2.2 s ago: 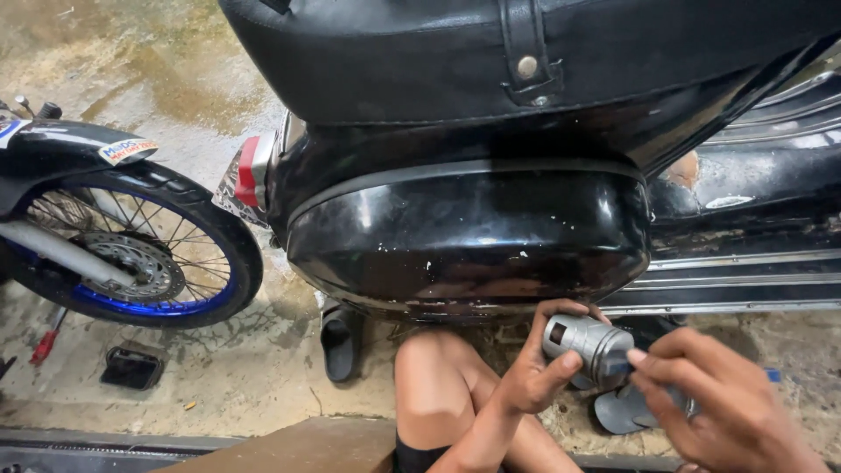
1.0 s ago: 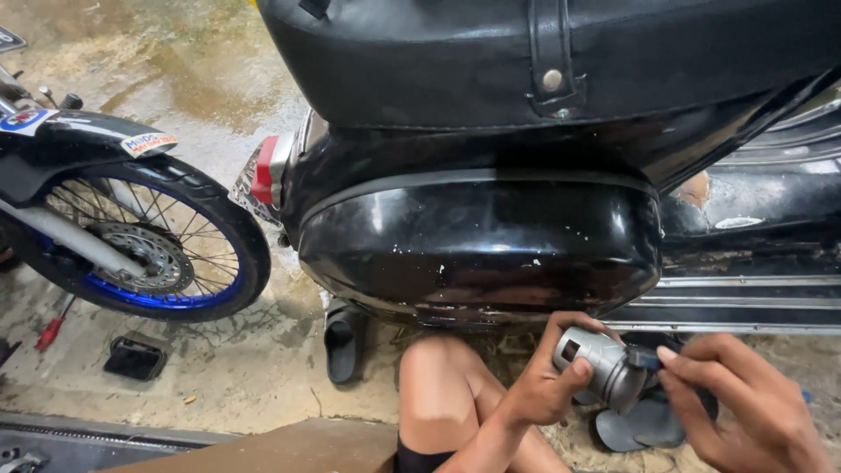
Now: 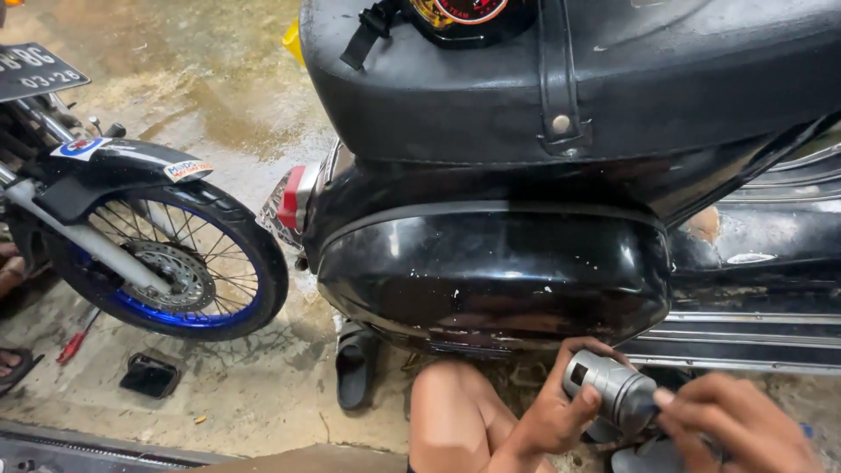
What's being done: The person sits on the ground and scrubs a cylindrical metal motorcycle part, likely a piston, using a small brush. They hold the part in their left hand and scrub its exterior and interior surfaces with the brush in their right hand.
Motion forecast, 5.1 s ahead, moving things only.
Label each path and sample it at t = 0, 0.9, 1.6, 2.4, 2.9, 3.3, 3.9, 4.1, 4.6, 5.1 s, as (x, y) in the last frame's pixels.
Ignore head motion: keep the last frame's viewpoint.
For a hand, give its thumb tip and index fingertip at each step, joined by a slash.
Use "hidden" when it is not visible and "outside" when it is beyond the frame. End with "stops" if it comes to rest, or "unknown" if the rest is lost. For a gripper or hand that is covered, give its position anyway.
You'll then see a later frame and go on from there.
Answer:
silver metal piston: (611, 389) (617, 400) (636, 411) (638, 413) (641, 417) (646, 422) (642, 421) (644, 416) (643, 415) (648, 425)
small blue-handled brush: (720, 417) (734, 395) (730, 389) (725, 381) (719, 380) (738, 378) (723, 382) (732, 375) (734, 375) (740, 375)
left hand: (596, 394)/(606, 348) (618, 445)/(618, 364) (640, 454)/(638, 379) (642, 455)/(640, 383) (646, 468)/(648, 383) (650, 471)/(656, 390) (645, 468)/(648, 390) (648, 464)/(649, 389) (647, 464)/(653, 384) outside/(657, 388)
right hand: (672, 424)/(664, 412) (692, 405)/(686, 391) (694, 409)/(681, 398) (704, 412)/(682, 396) (712, 416)/(680, 399) (715, 414)/(693, 393) (696, 415)/(678, 396) (706, 410)/(690, 386) (708, 406)/(689, 388) (715, 411)/(695, 393)

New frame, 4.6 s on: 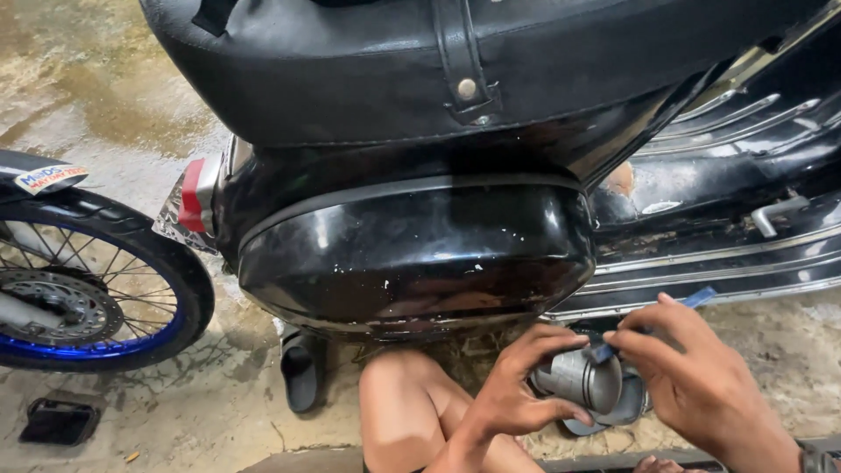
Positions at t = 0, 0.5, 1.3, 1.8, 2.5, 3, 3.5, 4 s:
silver metal piston: (578, 376) (583, 385) (593, 318) (539, 233) (546, 235) (552, 242) (558, 247) (555, 249)
small blue-handled brush: (653, 325) (658, 323) (690, 237) (635, 163) (624, 175) (644, 172) (637, 194) (666, 203)
left hand: (586, 421)/(585, 345) (590, 431)/(588, 348) (599, 368)/(590, 269) (553, 283)/(535, 191) (548, 273)/(536, 191) (552, 283)/(543, 200) (551, 283)/(551, 204) (557, 291)/(547, 201)
right hand: (633, 357)/(616, 343) (640, 360)/(622, 347) (672, 290)/(645, 271) (636, 213)/(592, 194) (609, 211)/(594, 197) (617, 221)/(595, 201) (626, 233)/(599, 209) (634, 235)/(613, 216)

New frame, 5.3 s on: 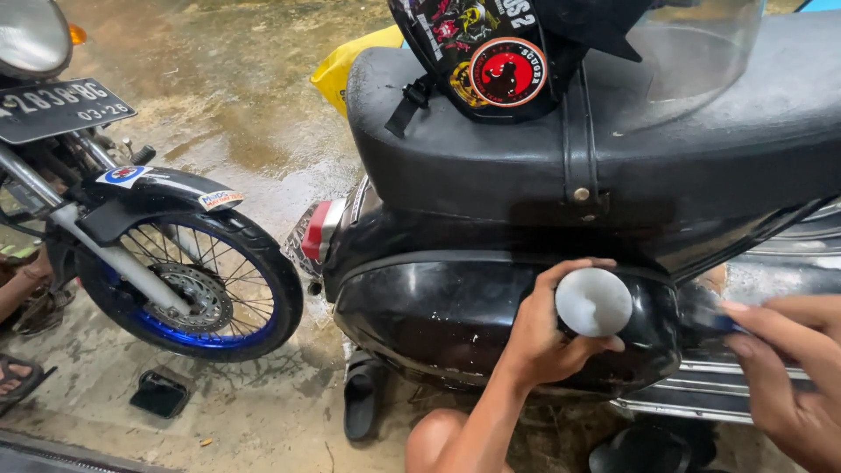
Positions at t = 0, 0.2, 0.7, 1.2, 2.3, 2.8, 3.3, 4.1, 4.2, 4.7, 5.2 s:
silver metal piston: (593, 304) (617, 316) (621, 316) (618, 313) (618, 311) (617, 313) (615, 313) (615, 310) (619, 314) stops
small blue-handled brush: (782, 334) (753, 333) (734, 336) (733, 337) (748, 340) (746, 335) (731, 337) (734, 345) stops
left hand: (623, 345)/(584, 265) (627, 356)/(603, 273) (630, 363)/(613, 276) (631, 361)/(611, 282) (633, 363)/(610, 280) (632, 368)/(610, 286) (631, 365)/(610, 285) (619, 360)/(607, 273) (621, 367)/(614, 276) (623, 365)/(614, 280) (619, 361)/(619, 274)
right hand: (744, 340)/(748, 311) (727, 343)/(717, 316) (714, 336)/(701, 314) (711, 337)/(698, 315) (721, 347)/(719, 321) (721, 344)/(718, 321) (709, 343)/(700, 327) (711, 348)/(695, 329) (714, 343)/(701, 326) (717, 348)/(704, 329) (713, 351)/(700, 333)

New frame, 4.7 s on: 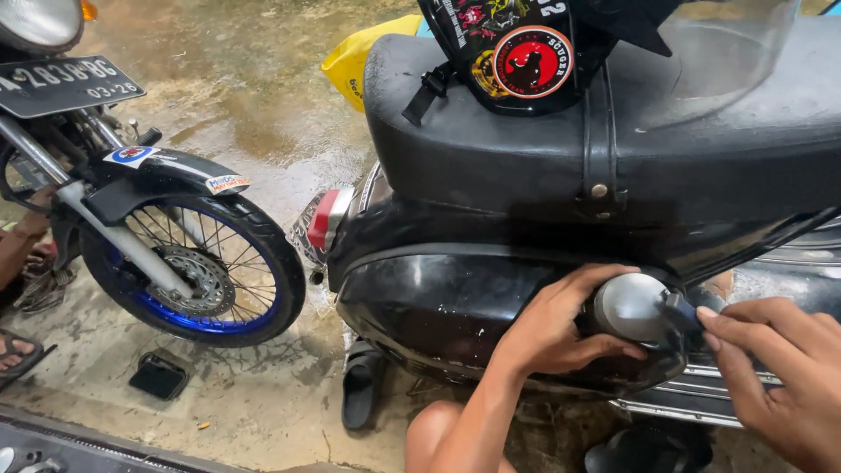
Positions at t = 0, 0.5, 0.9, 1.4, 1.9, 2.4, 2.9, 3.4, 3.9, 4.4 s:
small blue-handled brush: (749, 342) (743, 342) (759, 341) (776, 342) (778, 345) (791, 338) (779, 339) (772, 336) (798, 320) (772, 323)
left hand: (632, 359)/(628, 273) (627, 354)/(633, 267) (623, 353)/(639, 272) (629, 357)/(632, 279) (623, 357)/(634, 279) (621, 356)/(638, 285) stops
right hand: (726, 345)/(713, 326) (721, 349)/(710, 330) (731, 349)/(718, 329) (725, 352)/(716, 330) (729, 358)/(718, 333) (743, 356)/(729, 336) (724, 364)/(706, 343) (730, 367)/(705, 342) (760, 346)/(735, 320) (734, 357)/(713, 337)

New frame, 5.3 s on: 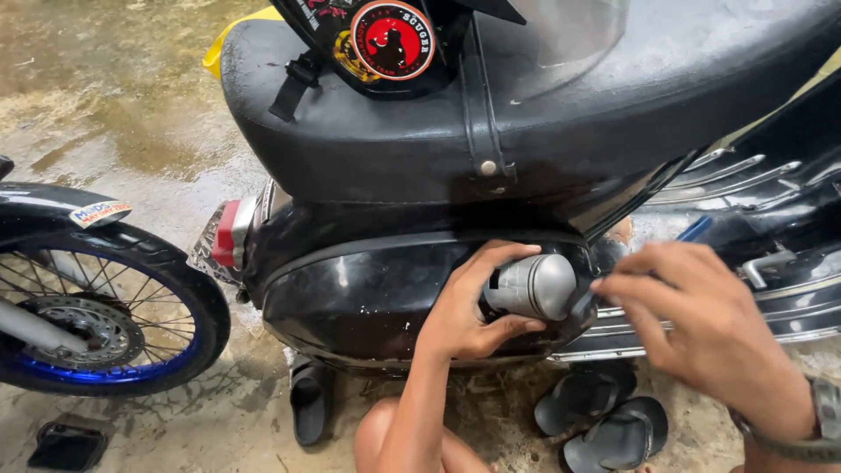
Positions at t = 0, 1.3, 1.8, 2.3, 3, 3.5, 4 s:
silver metal piston: (531, 286) (543, 300) (541, 303) stops
small blue-handled brush: (643, 264) (641, 272) (637, 287) (641, 289) (671, 282) (665, 278) (648, 283)
left hand: (541, 329)/(534, 254) (550, 346)/(551, 269) (546, 349)/(551, 273) (546, 350)/(548, 274) (544, 347)/(547, 273) (541, 349)/(551, 264) (539, 351)/(550, 274)
right hand: (623, 303)/(604, 288) (626, 318)/(603, 302) (625, 335)/(602, 313) (630, 337)/(604, 316) (638, 314)/(611, 296) (635, 317)/(604, 297) (612, 322)/(583, 311)

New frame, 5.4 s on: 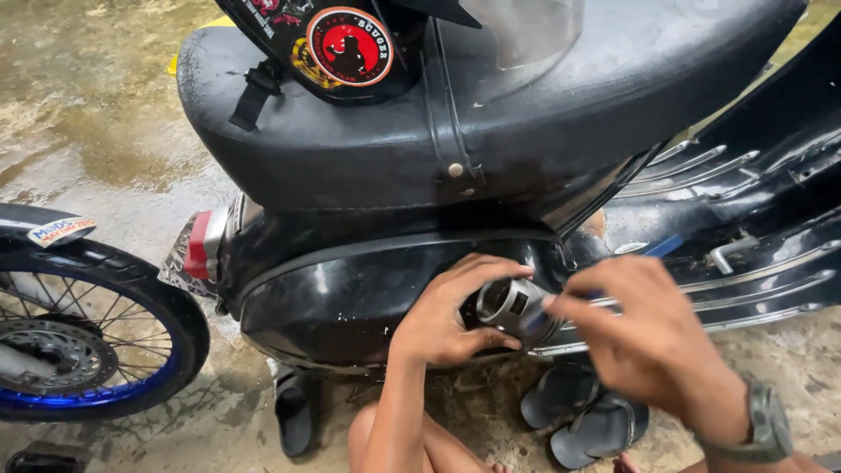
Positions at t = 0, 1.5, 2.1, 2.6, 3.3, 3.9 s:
silver metal piston: (515, 307) (505, 310) (497, 305) (495, 298) (485, 297) (487, 298)
small blue-handled brush: (606, 282) (590, 264) (591, 265) (589, 269) (579, 296) (572, 293)
left hand: (511, 352)/(526, 272) (514, 349)/(520, 267) (505, 335)/(497, 263) (492, 320)/(495, 256) (472, 293)/(492, 259) (509, 362)/(487, 261)
right hand: (578, 320)/(551, 307) (563, 300)/(544, 286) (566, 289)/(549, 271) (568, 295)/(546, 276) (549, 321)/(529, 303) (547, 322)/(528, 301)

